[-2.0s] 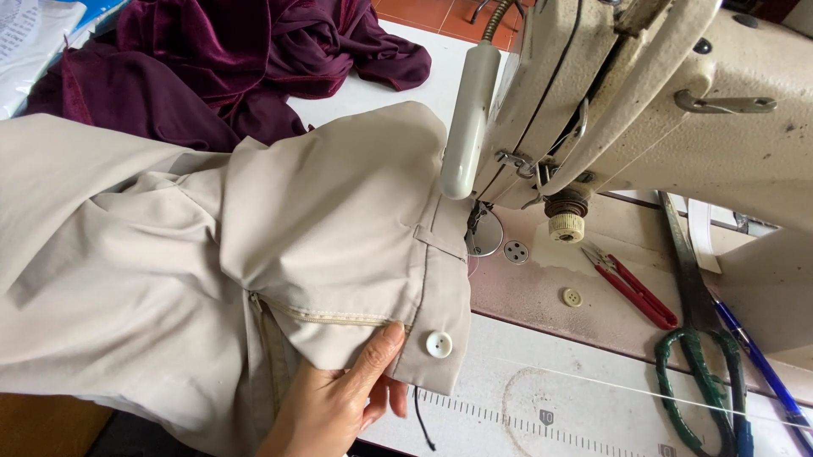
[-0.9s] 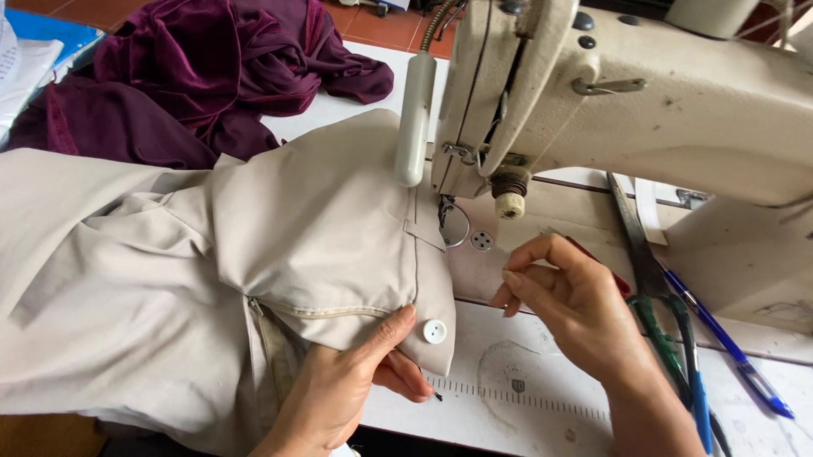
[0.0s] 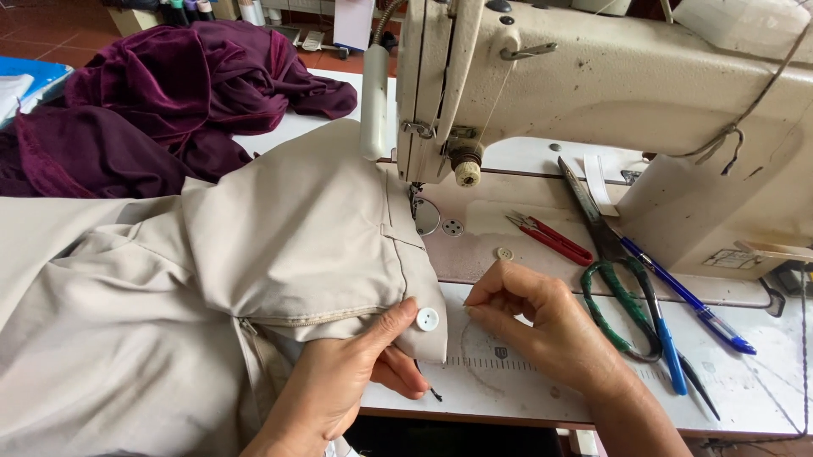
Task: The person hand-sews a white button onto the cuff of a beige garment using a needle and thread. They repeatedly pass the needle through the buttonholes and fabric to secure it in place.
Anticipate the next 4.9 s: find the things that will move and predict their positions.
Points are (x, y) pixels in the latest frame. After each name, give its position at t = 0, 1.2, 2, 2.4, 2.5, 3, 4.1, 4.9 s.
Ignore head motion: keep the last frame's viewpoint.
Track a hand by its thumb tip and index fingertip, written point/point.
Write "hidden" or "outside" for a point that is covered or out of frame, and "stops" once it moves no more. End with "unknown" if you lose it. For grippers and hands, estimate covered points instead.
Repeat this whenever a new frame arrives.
beige trousers: (248, 286) (245, 329) (273, 297) (267, 299) (265, 299) (254, 302) (237, 325) (232, 323)
white button: (427, 319) (450, 363) (426, 364) (431, 366) (433, 367) stops
needle with white thread: (464, 306) (633, 271) (669, 290) (723, 271) (730, 264) (634, 309) (466, 371) hidden
left hand: (414, 305)/(425, 320) (439, 379)/outside (408, 381)/(440, 417) unknown
right hand: (470, 310)/(475, 315) (657, 258)/(664, 259) outside outside outside (697, 234)/(712, 238) (463, 360)/(460, 364) (454, 360)/(455, 368)

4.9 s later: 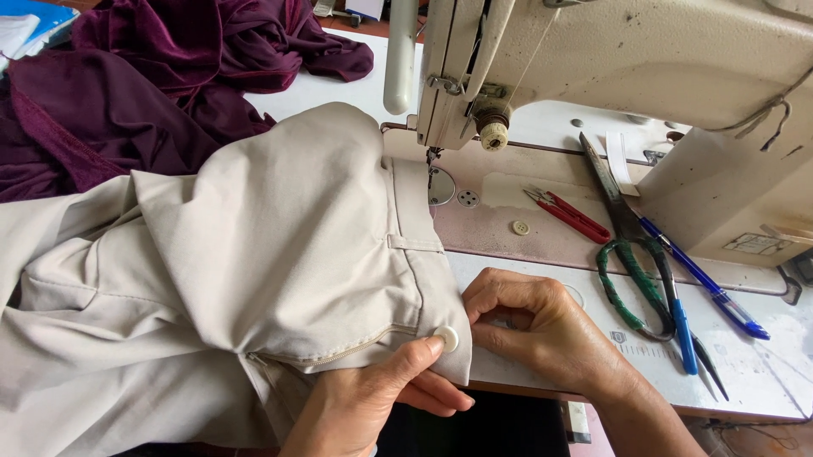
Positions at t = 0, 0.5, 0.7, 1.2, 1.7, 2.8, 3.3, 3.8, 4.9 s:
beige trousers: (241, 279) (241, 283) (241, 284) (237, 283) (237, 285) (272, 263) (260, 258) (247, 281) (249, 282)
white button: (446, 339) (448, 342) (448, 341) (454, 315) stops
needle with white thread: hidden hidden hidden (451, 324) (450, 322) (698, 283) (680, 286) (658, 290) (464, 326)
left hand: (438, 341)/(453, 347) (445, 344)/(458, 347) (444, 343)/(461, 353) (455, 322)/(455, 314) (458, 318)/(465, 334) (455, 324)/(458, 347) (453, 319)/(462, 354) (447, 322)/(457, 325) (452, 334)/(451, 346)
right hand: (463, 329)/(464, 336) (456, 332)/(465, 342) (461, 334)/(466, 337) (471, 333)/(464, 321) (459, 325)/(457, 322) outside unknown

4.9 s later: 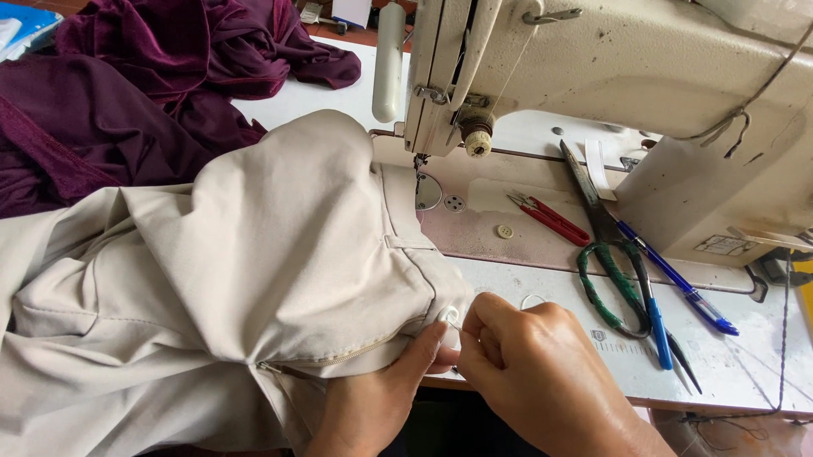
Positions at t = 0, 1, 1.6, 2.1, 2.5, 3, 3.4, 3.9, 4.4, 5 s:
needle with white thread: (456, 326) (476, 334) (456, 338) (515, 264) (596, 263) (626, 256) (623, 262) (471, 314) (468, 326) (468, 329)
left hand: (444, 334)/(444, 346) (441, 319)/(445, 314) (433, 318)/(452, 364) (421, 307)/(450, 357) (420, 305)/(451, 370) (418, 306)/(450, 365) (431, 306)/(450, 333) (432, 319)/(445, 327) (440, 322)/(450, 372) (436, 321)/(444, 328)
right hand: (462, 349)/(484, 351) (502, 278)/(493, 287) (445, 313)/(428, 307) (570, 246)/(568, 248) (719, 204)/(727, 213) outside (753, 214)/(779, 192) (463, 308)/(467, 307) (453, 309)/(458, 313) (447, 313)/(452, 316)

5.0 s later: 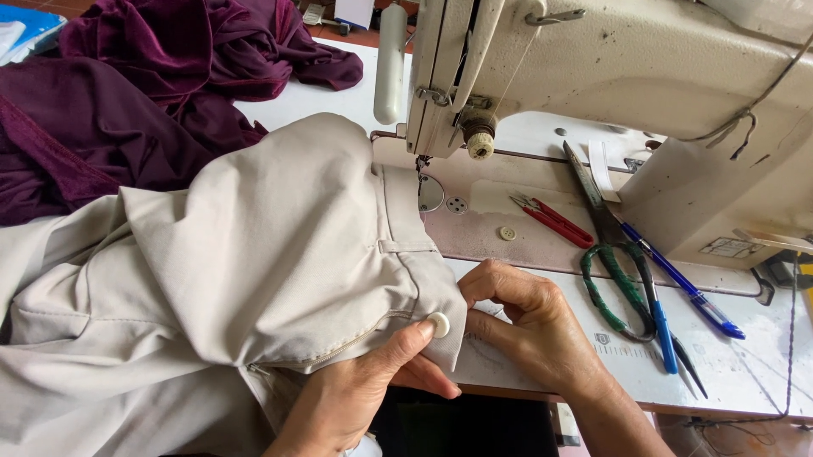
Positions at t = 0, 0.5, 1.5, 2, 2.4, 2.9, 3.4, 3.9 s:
needle with white thread: (469, 333) (471, 335) (501, 310) (501, 310) (501, 310) (501, 310) (466, 326) (459, 305)
left hand: (437, 324)/(445, 331) (441, 325)/(450, 323) (437, 323)/(451, 347) (439, 322)/(454, 358) (438, 321)/(457, 366) (436, 318)/(451, 368) (429, 317)/(440, 339) (441, 311)/(453, 357)

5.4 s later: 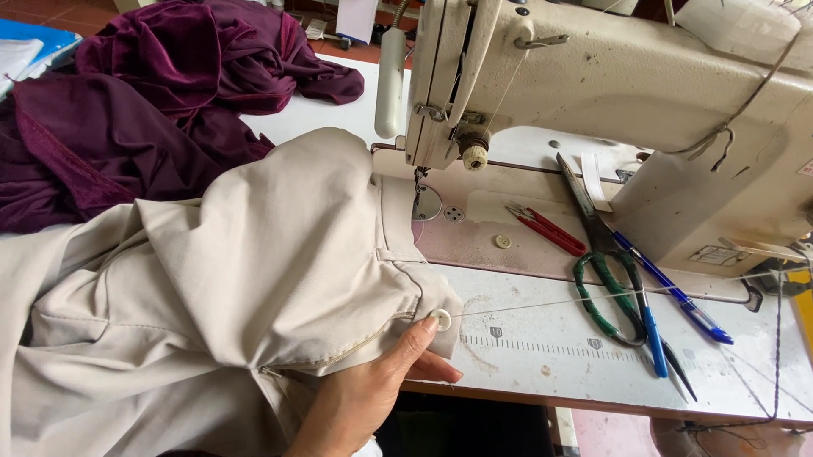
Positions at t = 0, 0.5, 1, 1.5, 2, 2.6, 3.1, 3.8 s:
needle with white thread: hidden (479, 337) (459, 336) (451, 332) (442, 323) (444, 345) (442, 340) (605, 284)
left hand: (437, 322)/(448, 325) (429, 326)/(445, 335) (429, 326)/(444, 335) (429, 328)/(445, 350) (433, 330)/(435, 345) (421, 323)/(440, 377) (421, 324)/(444, 355) (421, 317)/(448, 324)

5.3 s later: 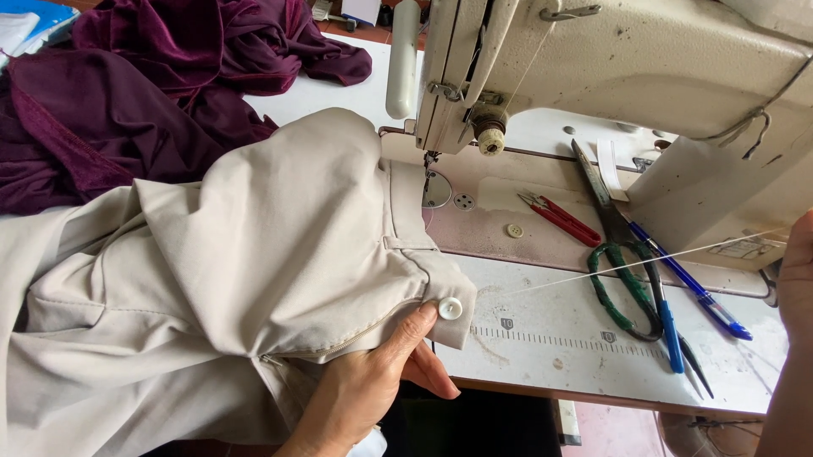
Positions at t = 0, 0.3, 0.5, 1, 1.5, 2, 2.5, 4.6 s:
needle with white thread: hidden (635, 263) (561, 294) (490, 305) (481, 307) (488, 310) (462, 306) (497, 322)
left hand: (434, 313)/(459, 336) (435, 317)/(460, 338) (447, 324)/(457, 349) (449, 316)/(450, 366) (447, 318)/(453, 350) (452, 318)/(450, 323) (449, 309)/(440, 302) (434, 303)/(445, 313)

